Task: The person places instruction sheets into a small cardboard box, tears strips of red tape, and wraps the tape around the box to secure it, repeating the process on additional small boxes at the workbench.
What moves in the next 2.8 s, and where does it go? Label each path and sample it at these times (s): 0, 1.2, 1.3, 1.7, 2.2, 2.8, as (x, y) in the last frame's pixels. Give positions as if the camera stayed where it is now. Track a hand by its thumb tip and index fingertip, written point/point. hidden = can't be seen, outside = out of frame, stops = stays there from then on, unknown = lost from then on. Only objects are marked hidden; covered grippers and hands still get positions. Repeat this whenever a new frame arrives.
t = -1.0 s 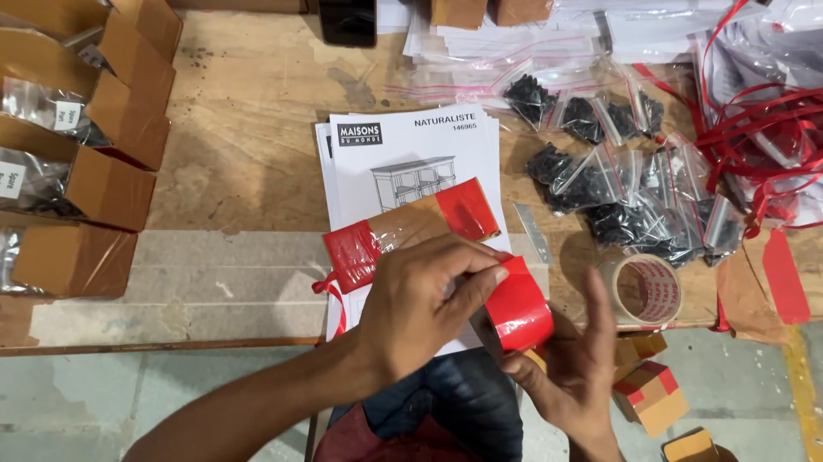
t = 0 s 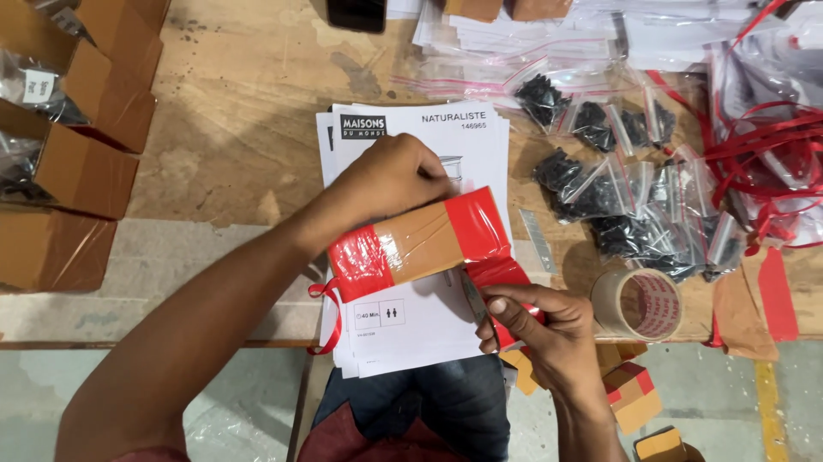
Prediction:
small cardboard box with red taped ends: (419, 244) (415, 265) (408, 264) (398, 246) (388, 209) (424, 215)
red tape roll: (502, 305) (512, 316) (506, 294) (516, 241) (520, 222) (569, 228)
left hand: (451, 192)/(445, 193) (445, 288)/(446, 228) (456, 268)/(466, 211) (456, 225)/(464, 190) (429, 194)/(438, 193) (457, 195)/(480, 178)
right hand: (499, 305)/(488, 292) (511, 295)/(489, 284) (510, 264)/(485, 256) (527, 196)/(490, 192) (532, 203)/(513, 191) (587, 219)/(563, 198)

